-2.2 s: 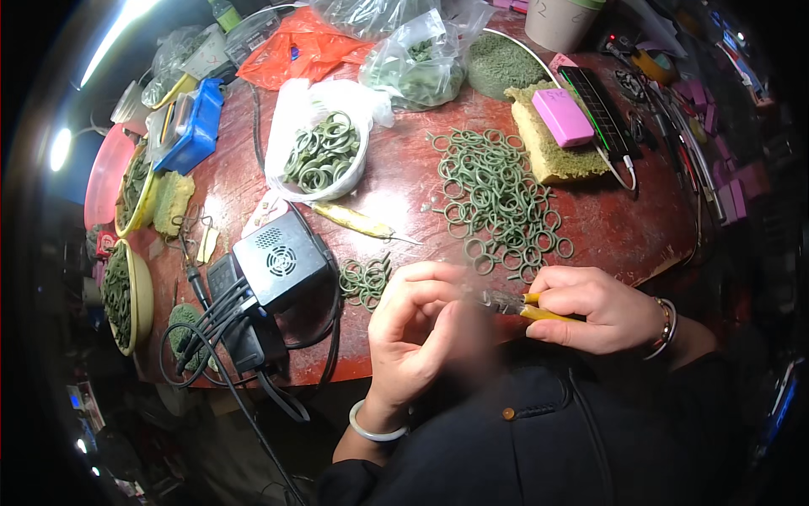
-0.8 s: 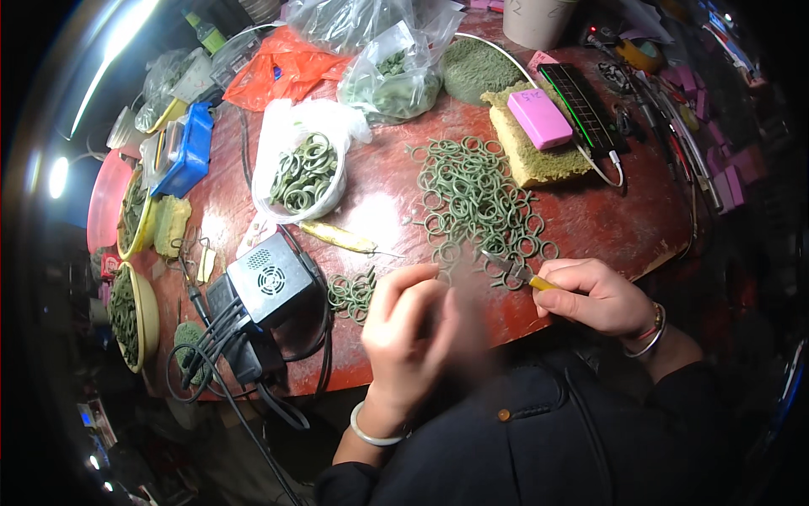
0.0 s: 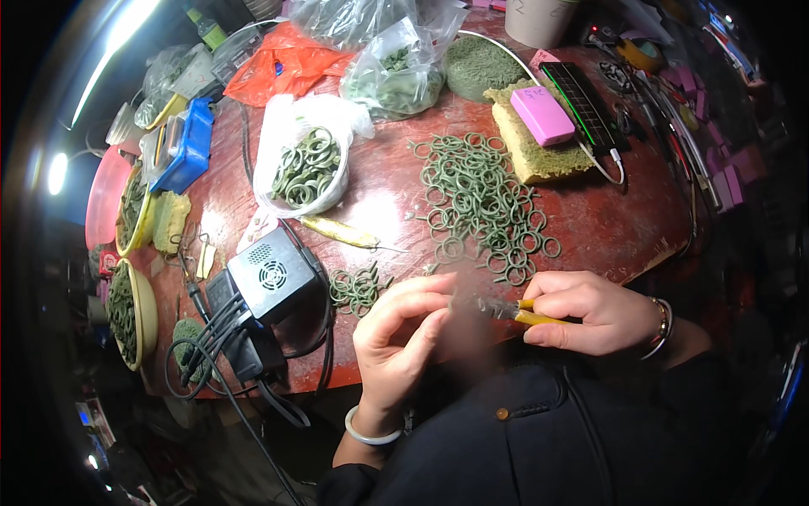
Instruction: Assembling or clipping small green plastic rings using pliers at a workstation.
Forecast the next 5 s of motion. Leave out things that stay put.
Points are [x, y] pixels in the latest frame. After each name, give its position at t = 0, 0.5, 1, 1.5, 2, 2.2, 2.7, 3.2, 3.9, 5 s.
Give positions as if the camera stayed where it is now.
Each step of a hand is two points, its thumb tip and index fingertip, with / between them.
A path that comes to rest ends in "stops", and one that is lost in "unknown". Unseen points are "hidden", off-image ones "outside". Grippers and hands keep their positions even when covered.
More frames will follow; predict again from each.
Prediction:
yellow-handled cutting pliers: [516, 312] [520, 316] [522, 294] [475, 255] [507, 281] [510, 311] [507, 313] [509, 311] [527, 282] [518, 310]
small green plastic ring: [455, 301] [467, 303] [446, 287] [442, 285] [438, 284] [442, 291] [449, 295] [450, 295] hidden hidden
small green plastic ring: hidden hidden hidden hidden hidden hidden hidden hidden [430, 270] [460, 296]
left hand: [445, 313]/[445, 300] [451, 319]/[452, 307] [445, 311]/[439, 299] [454, 311]/[441, 291] [431, 312]/[429, 295] [433, 315]/[434, 298] [438, 314]/[441, 302] [441, 313]/[442, 303] [438, 285]/[443, 262] [447, 312]/[448, 299]
right hand: [529, 346]/[532, 332] [535, 351]/[531, 336] [533, 345]/[532, 323] [483, 296]/[485, 271] [514, 318]/[528, 300] [522, 350]/[524, 327] [521, 349]/[521, 328] [522, 347]/[521, 326] [532, 311]/[542, 309] [530, 344]/[529, 329]

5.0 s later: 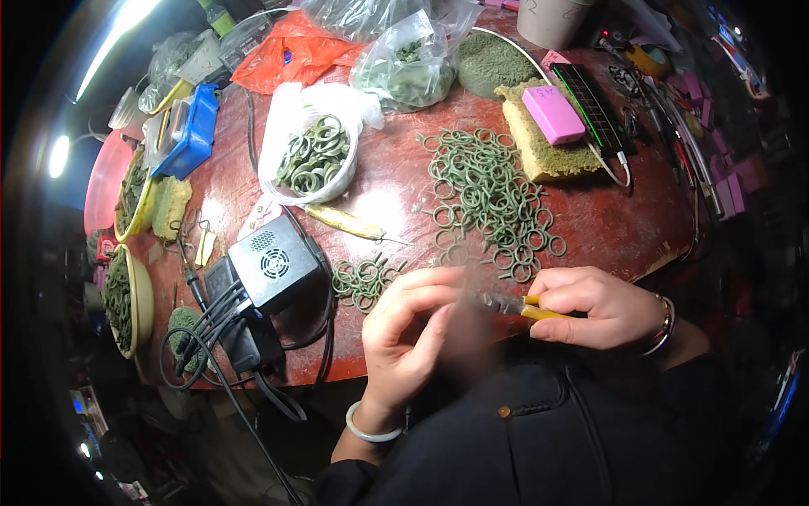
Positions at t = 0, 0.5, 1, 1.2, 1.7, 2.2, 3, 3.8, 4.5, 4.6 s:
yellow-handled cutting pliers: [522, 307] [525, 308] [533, 297] [502, 257] [485, 258] [520, 302] [514, 308] [533, 285] [534, 287] [531, 301]
small green plastic ring: [465, 291] [471, 294] [464, 285] [465, 290] [457, 287] [449, 285] [457, 292] hidden hidden hidden
small green plastic ring: hidden hidden hidden hidden hidden [456, 255] [456, 255] [456, 255] [459, 268] [459, 281]
left hand: [451, 307]/[453, 294] [453, 309]/[460, 295] [450, 306]/[452, 289] [457, 308]/[455, 291] [460, 313]/[460, 293] [440, 308]/[438, 293] [446, 310]/[448, 297] [382, 292]/[364, 280] [451, 294]/[448, 277] [443, 300]/[444, 287]
right hand: [534, 341]/[533, 327] [539, 342]/[537, 330] [545, 337]/[546, 323] [501, 319]/[512, 296] [493, 292]/[500, 266] [528, 336]/[549, 325] [525, 346]/[527, 329] [538, 314]/[549, 312] [542, 316]/[552, 314] [540, 332]/[548, 325]

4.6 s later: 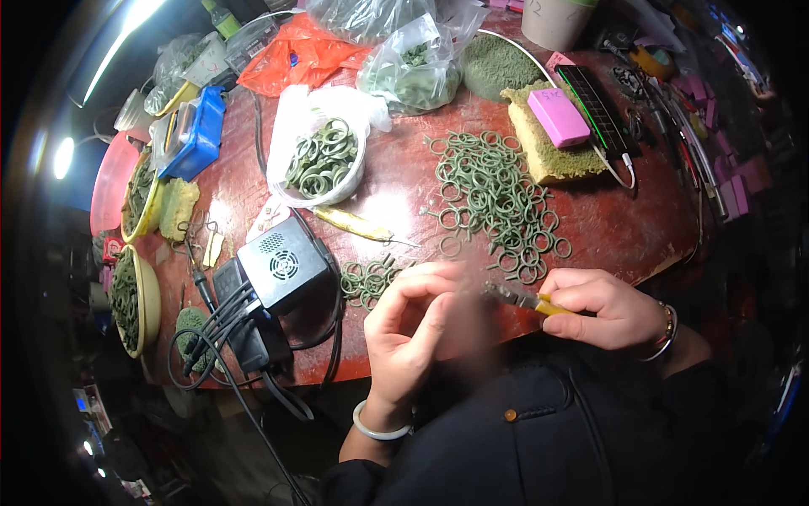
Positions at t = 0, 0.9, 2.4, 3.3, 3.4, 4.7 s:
yellow-handled cutting pliers: [536, 302] [528, 310] [532, 302] [524, 308] [525, 308] [534, 286]
right hand: [545, 334]/[553, 327] [539, 344]/[547, 333] [540, 338]/[559, 325] [536, 343]/[533, 327] [536, 343]/[534, 327] [540, 313]/[550, 311]

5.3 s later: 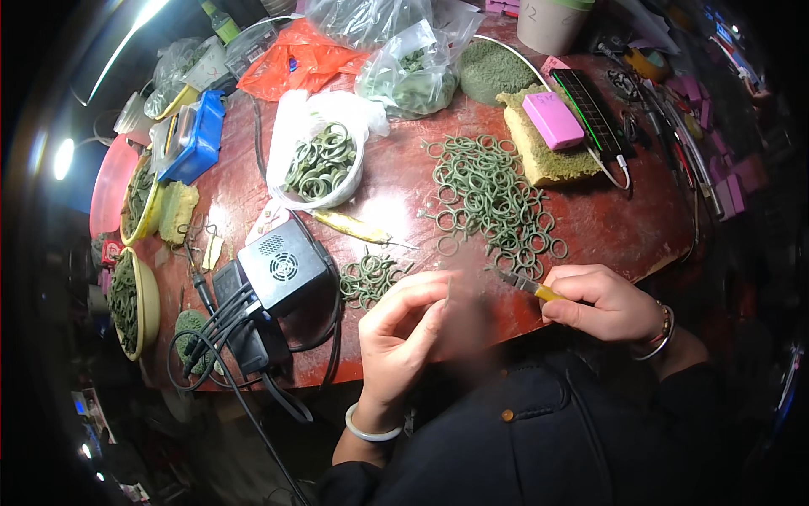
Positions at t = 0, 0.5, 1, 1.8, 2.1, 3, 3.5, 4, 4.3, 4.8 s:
yellow-handled cutting pliers: [536, 290] [527, 307] [523, 312] [525, 314] [530, 308] [476, 248] [518, 296] [510, 302] stops
small green plastic ring: [451, 291] [454, 296] [470, 296] [476, 297] [462, 288] [453, 286] [448, 286] [450, 289] stops
left hand: [440, 306]/[447, 290] [442, 310]/[446, 297] [453, 315]/[457, 303] [456, 313]/[460, 300] [452, 309]/[451, 294] [455, 307]/[452, 287] [438, 306]/[438, 288] unknown
right hand: [542, 315]/[551, 315] [538, 339]/[548, 328] [534, 344]/[536, 333] [536, 345]/[550, 338] [537, 349]/[544, 333] [487, 295]/[493, 267] [530, 333]/[543, 319] [522, 338]/[520, 322] stops

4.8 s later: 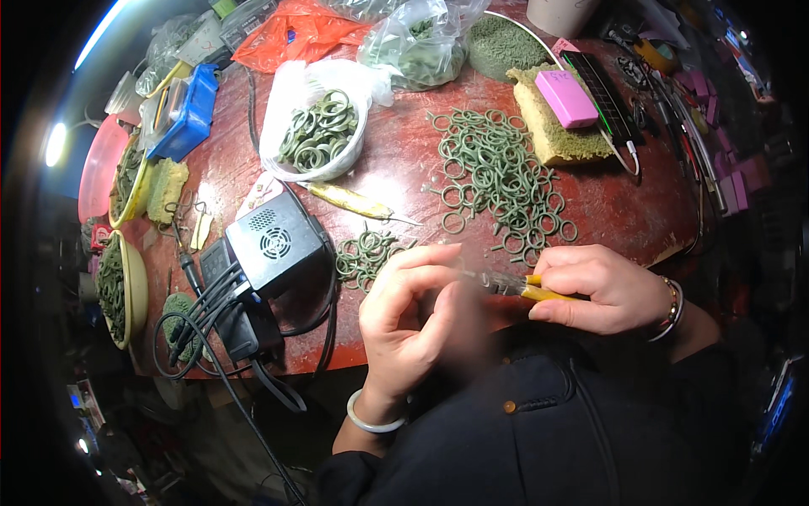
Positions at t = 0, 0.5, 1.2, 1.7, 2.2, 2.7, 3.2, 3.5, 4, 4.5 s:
yellow-handled cutting pliers: [523, 287] [535, 270] [540, 254] [548, 249] [545, 284] [543, 298] [544, 300] [545, 301] [508, 240] [506, 246]
small green plastic ring: [454, 223] [454, 223] [459, 226] [467, 238] [484, 270] [485, 281] [490, 285] [491, 284] [486, 276] [480, 277]
left hand: [454, 291]/[453, 277] [411, 280]/[401, 268] [458, 251]/[460, 241] [455, 254]/[456, 247] [461, 293]/[470, 278] [465, 300]/[473, 279] [468, 301]/[479, 280] [469, 299]/[481, 278] [474, 295]/[478, 274] [477, 295]/[476, 272]
right hand: [538, 323]/[534, 307] [546, 309]/[552, 295] [546, 285]/[554, 281] [552, 279]/[562, 277] [554, 317]/[560, 309] [556, 334]/[553, 321] [557, 335]/[559, 325] [558, 338]/[561, 324] [504, 301]/[515, 273] [511, 284]/[520, 258]

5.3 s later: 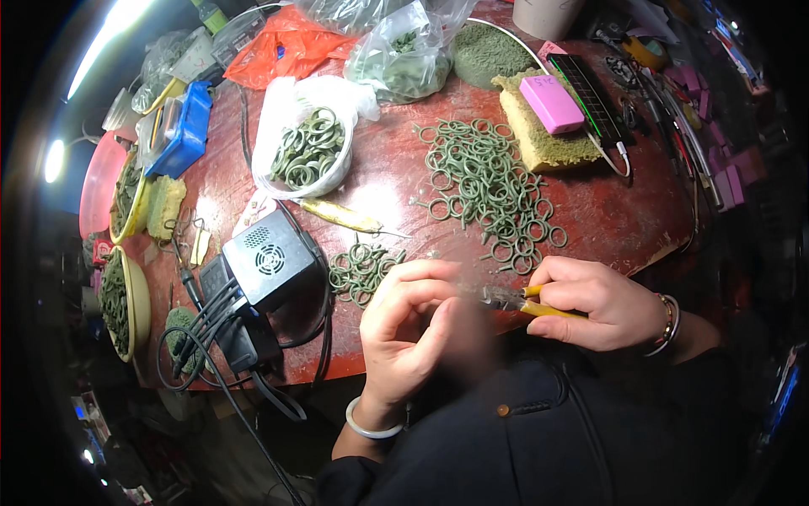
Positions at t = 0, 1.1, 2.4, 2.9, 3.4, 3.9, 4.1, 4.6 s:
yellow-handled cutting pliers: [521, 301] [527, 302] [536, 268] [539, 262] [538, 258] [536, 257] [537, 254] [546, 252]
left hand: [451, 304]/[452, 293] [457, 304]/[458, 294] [447, 269]/[450, 259] [462, 272]/[462, 260] [460, 284]/[461, 274] [454, 284]/[456, 267] [459, 291]/[461, 268] [457, 308]/[457, 270]
right hand: [535, 339]/[533, 317] [539, 336]/[537, 317] [543, 297]/[556, 296] [545, 290]/[556, 293] [544, 284]/[557, 294] [542, 282]/[558, 294] [544, 279]/[559, 293] [555, 269]/[559, 292]

